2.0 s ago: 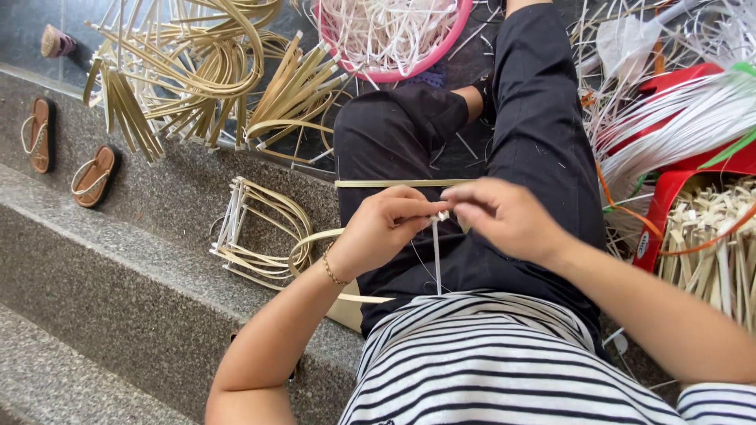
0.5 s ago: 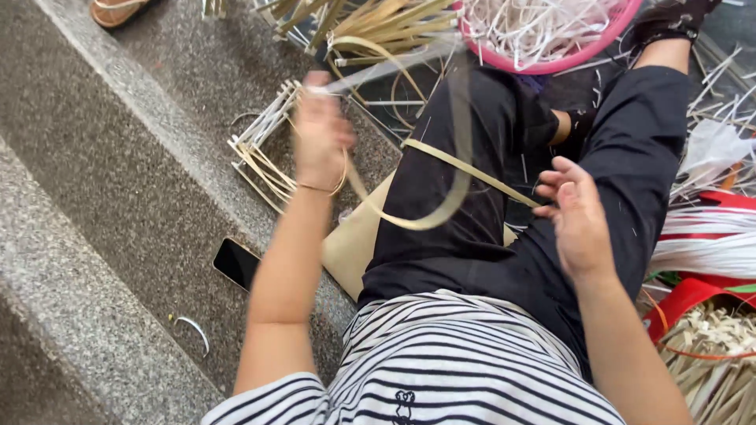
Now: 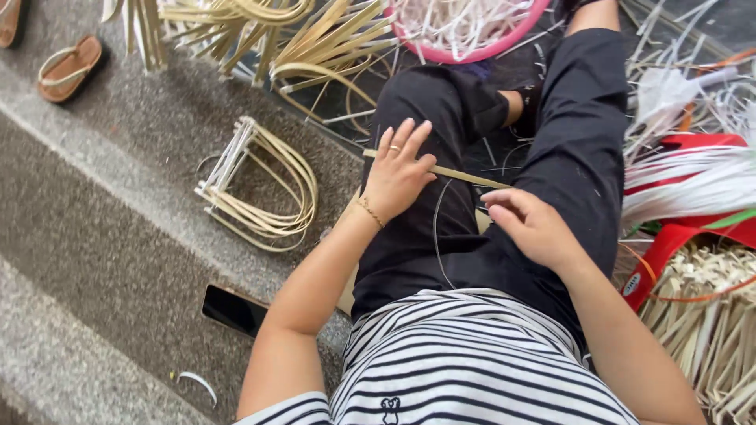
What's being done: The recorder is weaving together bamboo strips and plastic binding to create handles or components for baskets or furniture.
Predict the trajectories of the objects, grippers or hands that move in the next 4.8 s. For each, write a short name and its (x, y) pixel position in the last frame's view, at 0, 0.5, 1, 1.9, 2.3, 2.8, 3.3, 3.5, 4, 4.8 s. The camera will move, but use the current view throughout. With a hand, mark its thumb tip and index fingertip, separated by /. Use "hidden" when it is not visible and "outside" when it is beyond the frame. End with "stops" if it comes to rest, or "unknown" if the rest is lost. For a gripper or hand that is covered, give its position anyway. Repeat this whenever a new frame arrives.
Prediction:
long bamboo strip: (451, 174) (361, 161) (368, 243) (380, 214) (389, 162) (345, 178) (348, 182) (351, 179) (353, 168) (368, 162)
short bamboo strip with bent ends: hidden hidden hidden outside (657, 222) (575, 140) (580, 142) (519, 201) (519, 216) (496, 217)
left hand: (425, 174)/(422, 152) (282, 79)/(285, 82) (384, 98)/(388, 76) (438, 63)/(447, 42) (510, 213)/(516, 174) (507, 216)/(478, 198) (510, 197)/(502, 154) (509, 175)/(522, 121) (494, 196)/(510, 181) (509, 152)/(524, 136)
right hand: (497, 211)/(490, 199) (467, 216)/(489, 163) (445, 244)/(448, 234) outside outside/(751, 211) (596, 117)/(569, 136) (590, 137)/(561, 154) (509, 202)/(488, 208) (509, 221)/(487, 219) (489, 216)/(487, 232)

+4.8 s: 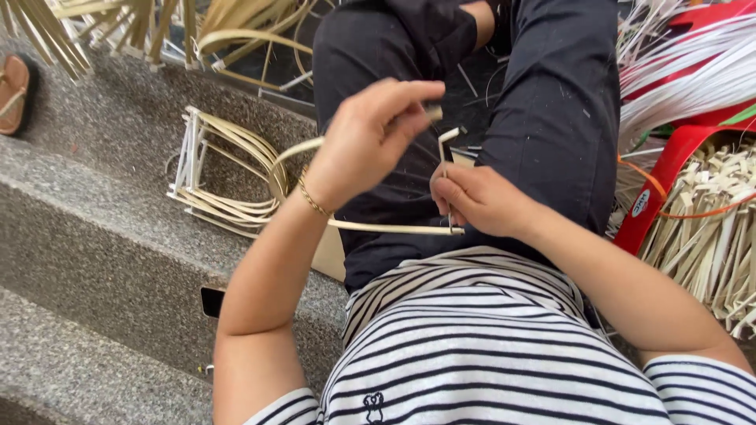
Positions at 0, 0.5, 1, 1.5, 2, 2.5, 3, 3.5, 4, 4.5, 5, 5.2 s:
long bamboo strip: (281, 162) (289, 160) (310, 133) (304, 130) (301, 131) (293, 147) (287, 163) (287, 165) (278, 158) (281, 163) (281, 173) (281, 172)
short bamboo strip with bent ends: (446, 179) (443, 174) (456, 170) (454, 169) (456, 166) (453, 176) (451, 188) (451, 189) (448, 175) (450, 184) (447, 185) (443, 185)
white plastic binding strip: hidden hidden hidden hidden hidden hidden (520, 121) (586, 49) (547, 23) (419, 58) (422, 63) (450, 67)
left hand: (425, 112)/(437, 88) (443, 132)/(451, 119) (465, 124)/(468, 114) (447, 122)/(451, 110) (451, 119)/(454, 110) (446, 126)/(449, 119) (456, 139)/(459, 132) (458, 139)/(459, 118) (448, 127)/(464, 109) (456, 135)/(468, 123) (451, 138)/(458, 129) (447, 129)/(454, 122)
right hand: (437, 181)/(441, 197) (433, 178)/(440, 198) (443, 170)/(442, 179) (674, 74)/(666, 72) (674, 73)/(675, 73) outside (584, 131)/(576, 140) (527, 122)/(525, 111) (486, 130)/(490, 118) (475, 137)/(470, 131) (466, 119)/(461, 117) (468, 160)/(464, 165)

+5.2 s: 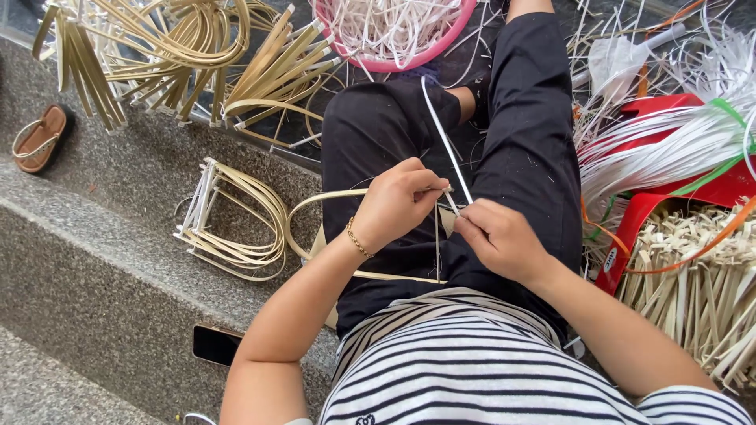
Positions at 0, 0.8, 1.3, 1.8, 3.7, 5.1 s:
long bamboo strip: (289, 221) (296, 220) (287, 225) (290, 239) (289, 250) (290, 239)
short bamboo strip with bent ends: (437, 240) (449, 253) (435, 237) (449, 251) (429, 233) (435, 239)
white plastic binding strip: (444, 139) (563, 99) (488, 121) (464, 124) hidden (538, 199)
left hand: (442, 190)/(447, 185) (466, 214)/(458, 210) (431, 191)/(436, 185) (447, 217)/(449, 209) (416, 187)/(406, 186) (416, 198)/(421, 191)
right hand: (459, 218)/(456, 222) (451, 176)/(465, 177) (451, 196)/(452, 190) (452, 179)/(465, 182) unknown

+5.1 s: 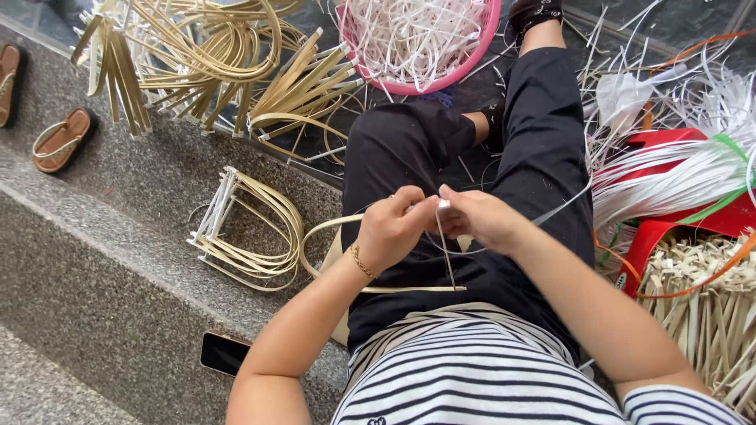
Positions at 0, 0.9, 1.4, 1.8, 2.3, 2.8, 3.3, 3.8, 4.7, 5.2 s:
long bamboo strip: (304, 244) (326, 297) (331, 289) (273, 287) (347, 281) (298, 275) (326, 272) (343, 278) (329, 277) (326, 278)
short bamboo strip with bent ends: (446, 250) (427, 199) (484, 193) (391, 189) (446, 244) (432, 225) (446, 222) (491, 225) (465, 207) (437, 215)
white plastic binding strip: (549, 215) (518, 113) (503, 149) (497, 201) (557, 189) (546, 172) (546, 232) (592, 210) (575, 241) (452, 221)
left hand: (428, 209)/(434, 202) (413, 187)/(422, 190) (421, 183)/(409, 180) (346, 171)/(332, 174) (387, 232)/(379, 225) (382, 209)/(378, 201) (387, 194)/(375, 192) (406, 218)/(394, 204) (405, 195)/(394, 190) (408, 215)/(392, 215)
right hand: (444, 189)/(436, 216) (454, 194)/(433, 200) (436, 236)/(431, 225) (657, 209)/(653, 218) (398, 215)/(402, 230) (403, 181)/(409, 179) (403, 242)/(393, 255) (434, 179)/(426, 194) (437, 237)/(433, 248) (460, 233)/(448, 233)

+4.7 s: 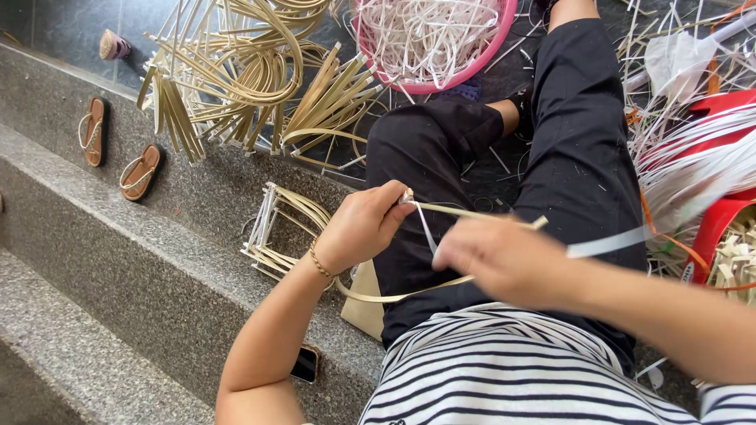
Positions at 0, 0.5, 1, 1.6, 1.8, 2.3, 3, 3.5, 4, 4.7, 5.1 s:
long bamboo strip: (345, 290) (342, 292) (341, 293) (341, 288) (341, 285) (389, 291) (345, 295) (344, 301) stops
short bamboo strip with bent ends: (476, 215) (447, 225) (448, 221) (456, 232) (481, 226) (488, 296) (486, 242) (440, 220) (476, 248) (494, 277) (478, 250)
white plastic binding strip: (597, 246) (461, 231) (597, 179) (582, 225) (595, 261) (600, 223) (453, 214) (445, 213) (593, 185) (573, 216) (586, 250)
left hand: (413, 208)/(404, 204) (417, 228)/(403, 228) (416, 227)/(416, 224) (414, 218)/(423, 215) (417, 216)/(420, 210) (427, 266)/(415, 258) (426, 238)/(413, 234) (418, 224)/(404, 220) (427, 244)/(413, 239) (435, 261)/(429, 256) (430, 247)/(417, 246)
right hand: (446, 248)/(447, 258) (469, 243)/(459, 243) (471, 235)/(462, 238) (458, 292)/(452, 285) (451, 272)/(434, 255) (439, 243)/(434, 253) (465, 221)/(461, 235) (468, 218)/(462, 228) (468, 229)/(460, 232) (452, 249)/(444, 259) (452, 265)/(442, 270)

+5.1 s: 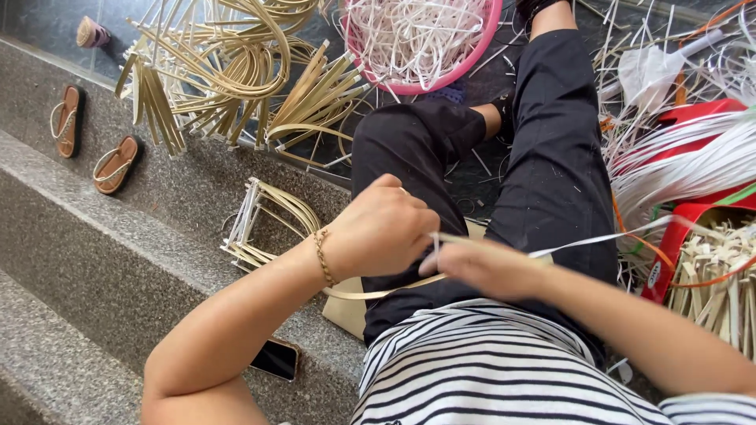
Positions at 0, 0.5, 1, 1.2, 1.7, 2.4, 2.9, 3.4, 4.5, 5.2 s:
long bamboo strip: (340, 294) (343, 291) (360, 289) (345, 292) (345, 292) (358, 294) (469, 262) (365, 292) (367, 291) (327, 242)
short bamboo strip with bent ends: (472, 243) (484, 263) (476, 262) (472, 238) (473, 240) (461, 247) (475, 278) (469, 253) (444, 237) (453, 255)
white plastic binding strip: (579, 243) (634, 249) (446, 211) (576, 223) (577, 231) (454, 207) (647, 239) (600, 274) (613, 223) (460, 219)
left hand: (425, 240)/(412, 238) (431, 251)/(419, 249) (429, 247)/(410, 244) (426, 233)/(413, 234) (420, 230)/(412, 235) (428, 242)/(411, 242) (440, 273)/(418, 266) (435, 248)/(421, 247) (435, 241)/(420, 240) (442, 256)/(426, 252)
right hand: (446, 258)/(435, 263) (450, 230)/(450, 242) (459, 207)/(458, 213) (461, 278)/(447, 274) (454, 270)/(442, 265) (472, 204)/(470, 206) (461, 248)/(447, 251) (457, 280)/(454, 294) (477, 238)/(475, 245) (471, 220)/(468, 229)

